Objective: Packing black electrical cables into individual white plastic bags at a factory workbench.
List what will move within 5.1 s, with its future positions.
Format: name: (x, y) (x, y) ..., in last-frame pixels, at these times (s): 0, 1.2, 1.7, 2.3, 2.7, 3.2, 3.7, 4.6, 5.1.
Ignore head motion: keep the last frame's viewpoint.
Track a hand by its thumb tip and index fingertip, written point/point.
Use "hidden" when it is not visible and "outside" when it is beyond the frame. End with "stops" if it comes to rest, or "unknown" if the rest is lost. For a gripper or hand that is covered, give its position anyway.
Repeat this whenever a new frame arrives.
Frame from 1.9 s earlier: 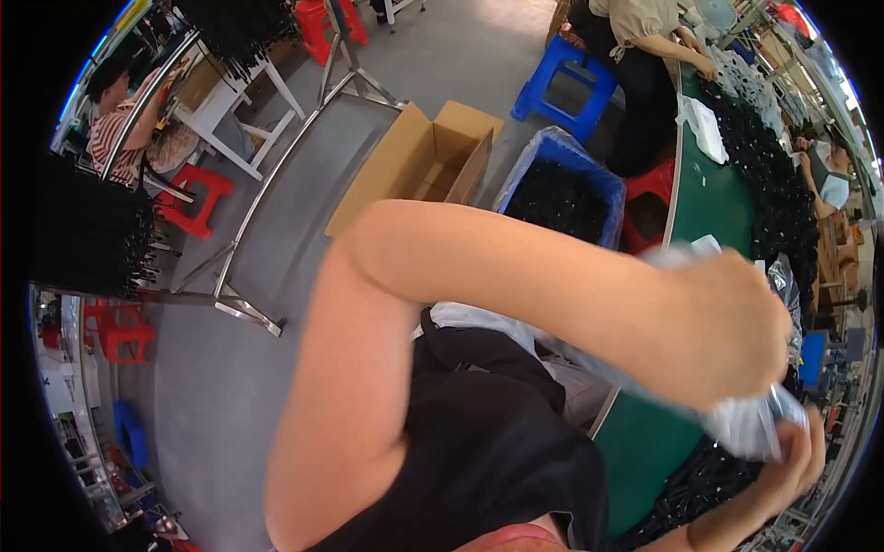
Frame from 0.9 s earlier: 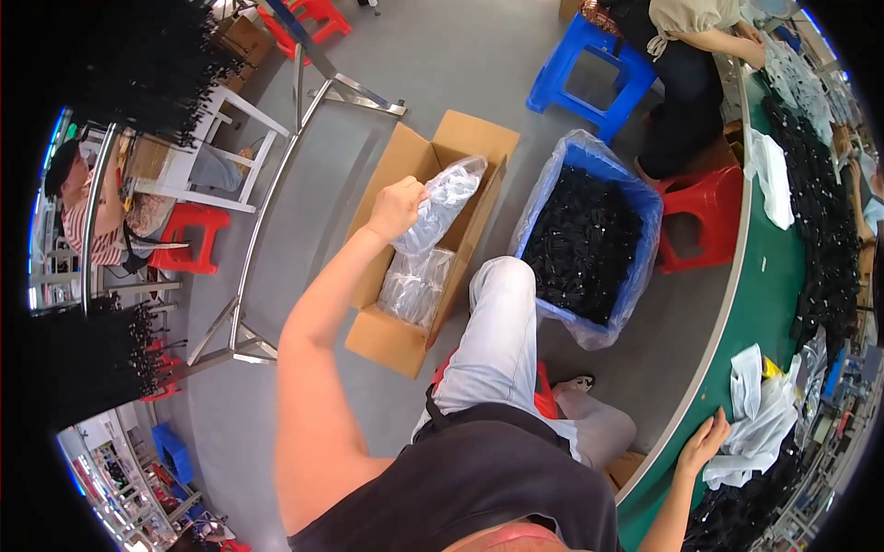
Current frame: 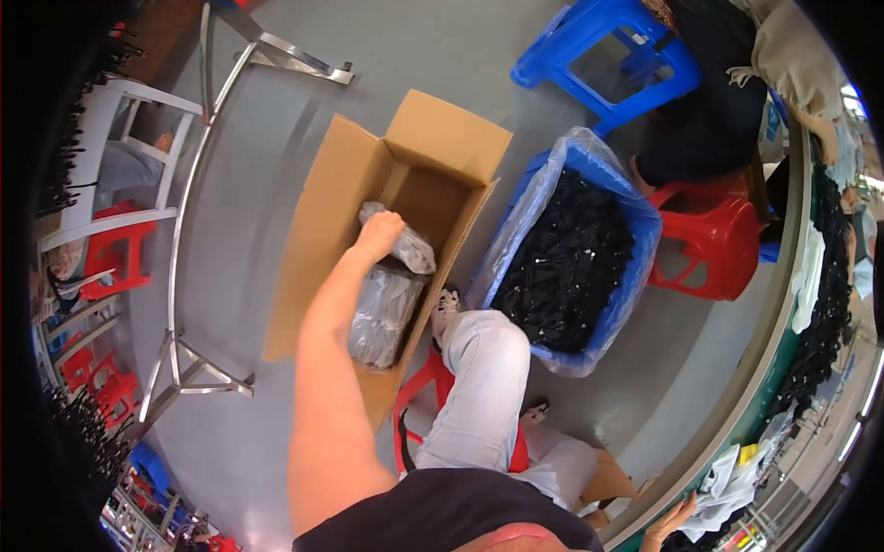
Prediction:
clear plastic bag of packed cables: (402, 241) (420, 208) hidden hidden hidden hidden hidden hidden hidden
left hand: (397, 232)/(399, 232) (410, 237)/(408, 223) (609, 337)/(621, 323) (699, 434)/(730, 434) (696, 435)/(728, 433) (692, 453)/(727, 447) (688, 454)/(723, 448) (687, 441)/(714, 436) (694, 512)/(705, 520)
right hand: (682, 504)/(695, 493) (673, 511)/(687, 504) (674, 475)/(687, 471) (674, 466)/(681, 462) (672, 469)/(679, 463) (665, 477)/(676, 471) (661, 473)/(673, 466) unknown

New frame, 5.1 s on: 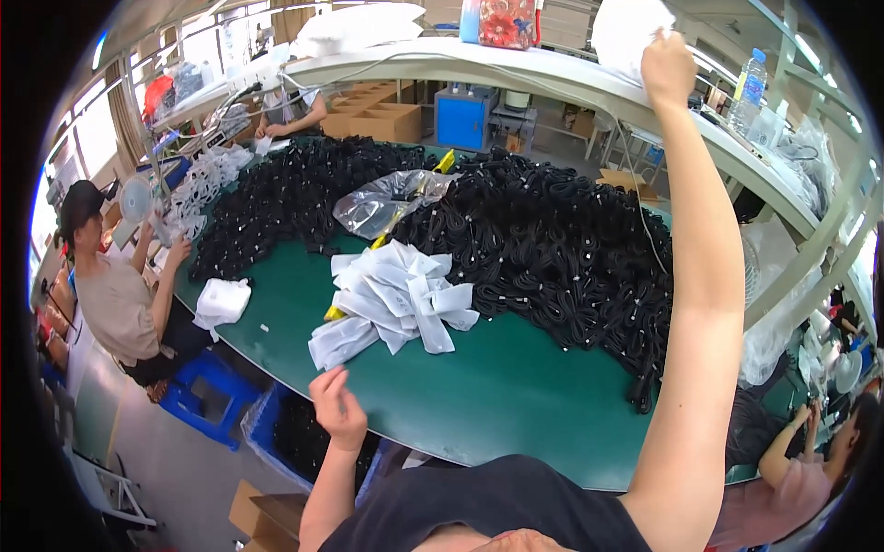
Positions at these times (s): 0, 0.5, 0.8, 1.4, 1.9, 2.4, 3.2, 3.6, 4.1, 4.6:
large pack of white bags: (630, 33) (454, 359) (466, 386) (470, 401) (465, 410) (469, 418) (476, 422) (483, 425) (496, 432) (500, 435)
left hand: (343, 388)/(343, 371) (470, 323)/(508, 307) (475, 358)/(502, 351) (428, 386)/(425, 367) (422, 388)/(424, 368) (442, 376)/(437, 366) (447, 369)/(452, 363) (458, 376)/(459, 370) (472, 394)/(480, 398) (487, 395)/(487, 386)
right hand: (651, 37)/(654, 41) (488, 388)/(481, 367) (484, 427)/(469, 407) (508, 409)/(510, 388) (504, 421)/(498, 411) (506, 369)/(504, 362) (473, 387)/(477, 347) (488, 402)/(484, 366) (503, 414)/(510, 384) (518, 428)/(518, 409)

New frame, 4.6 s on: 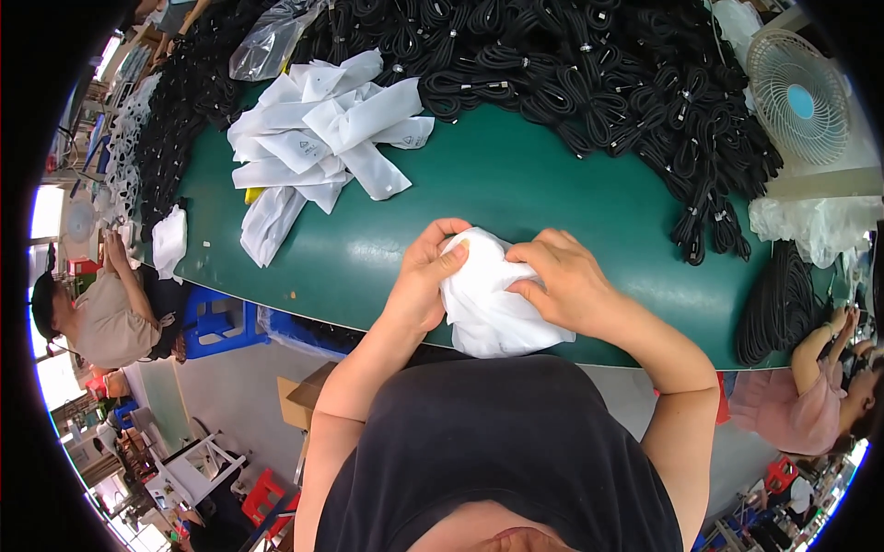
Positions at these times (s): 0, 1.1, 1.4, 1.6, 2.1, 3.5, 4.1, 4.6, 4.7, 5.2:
large pack of white bags: (493, 297) (478, 262) (480, 265) (477, 266) (478, 265) hidden hidden hidden hidden hidden
stack of narrow white bags: hidden (551, 259) (550, 266) (630, 277) (651, 292) (638, 264) (553, 269) (567, 233) (576, 251) (518, 219)
left hand: (462, 245)/(464, 226) (442, 244)/(432, 207) (447, 252)/(433, 210) (440, 263)/(429, 220) (443, 252)/(430, 212) unknown
right hand: (515, 290)/(512, 264) (557, 269)/(542, 200) (562, 289)/(579, 249) (640, 313)/(663, 307) (670, 323)/(679, 312) (645, 284)/(664, 271) (596, 288)/(594, 249) (619, 254)/(628, 252) (612, 264)/(619, 259) (570, 237)/(574, 229)

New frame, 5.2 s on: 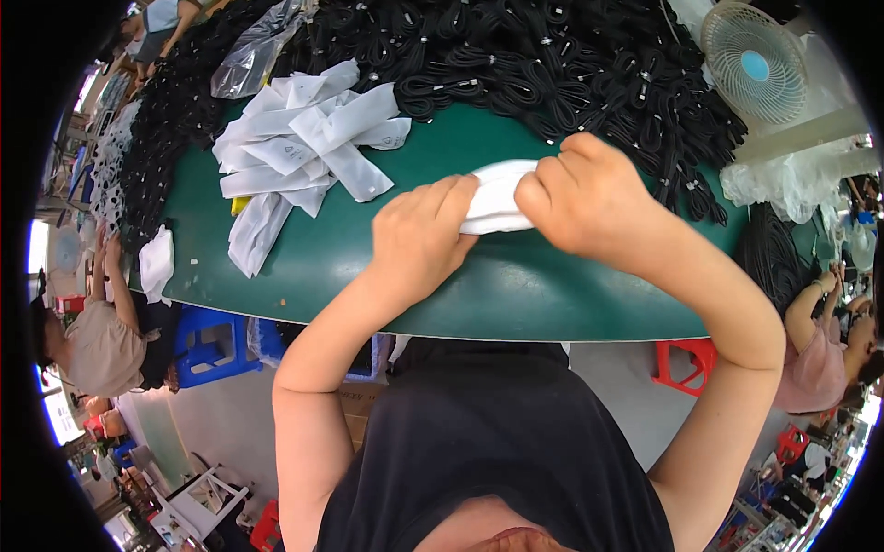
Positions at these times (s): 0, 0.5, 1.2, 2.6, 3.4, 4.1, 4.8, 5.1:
stack of narrow white bags: (497, 197) (485, 253) (504, 251) (484, 252) (480, 267) (471, 270) (455, 263) (455, 263)
coiled black cable: hidden hidden hidden hidden (687, 187) (585, 214) (559, 229) (564, 230)
left hand: (471, 230)/(474, 191) (452, 321)/(450, 249) (446, 300)/(478, 234) (451, 278)/(467, 248) (440, 324)/(476, 274) (456, 307)/(461, 277) (471, 311)/(476, 277) (471, 306)/(477, 278)
right hand: (549, 208)/(552, 199) (567, 299)/(569, 244) (571, 244)/(580, 187) (476, 294)/(459, 247) (649, 188)/(674, 179) (604, 238)/(603, 210) (574, 242)/(571, 220) (578, 243)/(575, 223)

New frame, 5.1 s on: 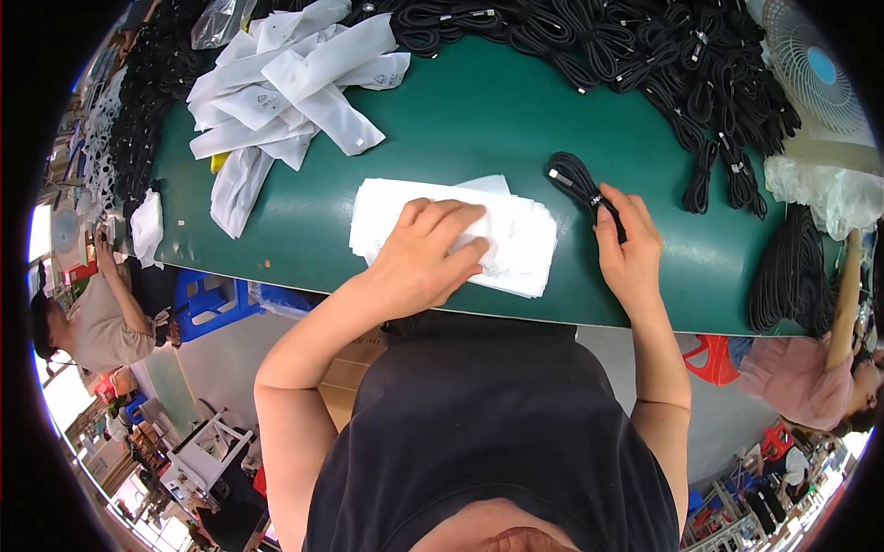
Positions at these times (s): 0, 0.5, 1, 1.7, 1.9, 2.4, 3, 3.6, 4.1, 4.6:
coiled black cable: (588, 196) (592, 203) (561, 245) (542, 229) (535, 221) hidden hidden hidden hidden hidden
small white plastic bag: (449, 251) (440, 259) (448, 258) (462, 234) (465, 228) (441, 185) (271, 177) stops
coiled black cable: hidden hidden hidden hidden hidden hidden (565, 76) (603, 194) (560, 231) (531, 234)
left hand: (473, 275)/(482, 246) (498, 240)/(499, 225) (492, 235)/(490, 229) (486, 231)/(484, 222) (478, 217)/(472, 211) (378, 190)/(386, 174) (316, 204)/(304, 196) (473, 226)/(473, 218) (467, 217)/(468, 210) (465, 220)/(465, 213)
right hand: (603, 214)/(603, 190) (606, 217)/(605, 195) (586, 265)/(586, 243) (565, 235)/(554, 224) (556, 225)/(545, 213) (531, 116)/(545, 96) (571, 100)/(577, 80) (632, 215)/(629, 185) (599, 243)/(589, 216) (562, 247)/(557, 221)

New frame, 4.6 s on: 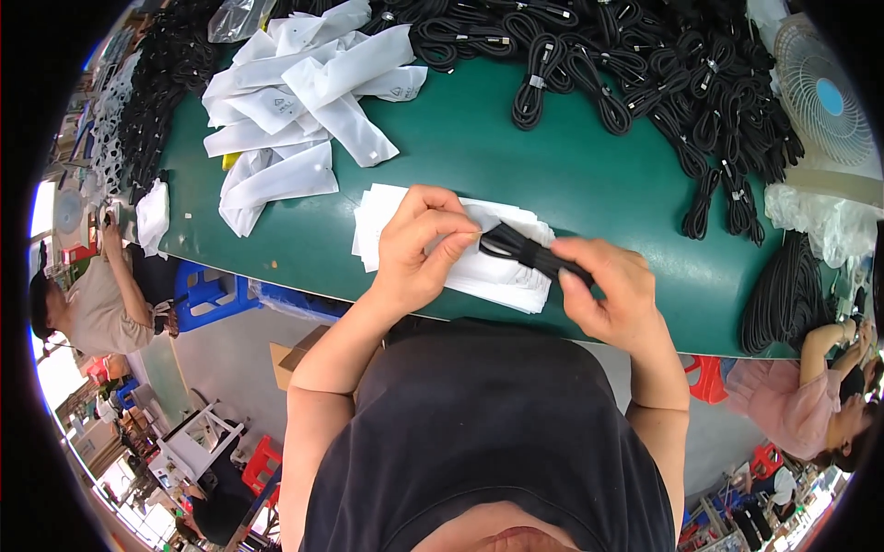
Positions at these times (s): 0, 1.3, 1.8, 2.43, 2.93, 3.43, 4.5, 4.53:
coiled black cable: (536, 255) (495, 210) (494, 200) (405, 101) (461, 116) (420, 301) hidden hidden
small white plastic bag: (449, 237) (391, 195) (388, 174) (408, 222) (445, 235) (435, 341) (272, 158) (274, 161)
left hand: (473, 237)/(474, 230) (447, 219)/(445, 211) (445, 209)/(447, 197) (376, 143)/(405, 102) (412, 183)/(427, 122) (400, 352)/(391, 327) (229, 164)/(227, 162) (235, 165)/(229, 163)
right hand: (565, 268)/(561, 244) (540, 269)/(516, 246) (543, 143)/(520, 157) (445, 212)/(438, 171) (462, 174)/(475, 169) (493, 312)/(496, 314) (435, 57)/(414, 35) (422, 57)/(397, 36)

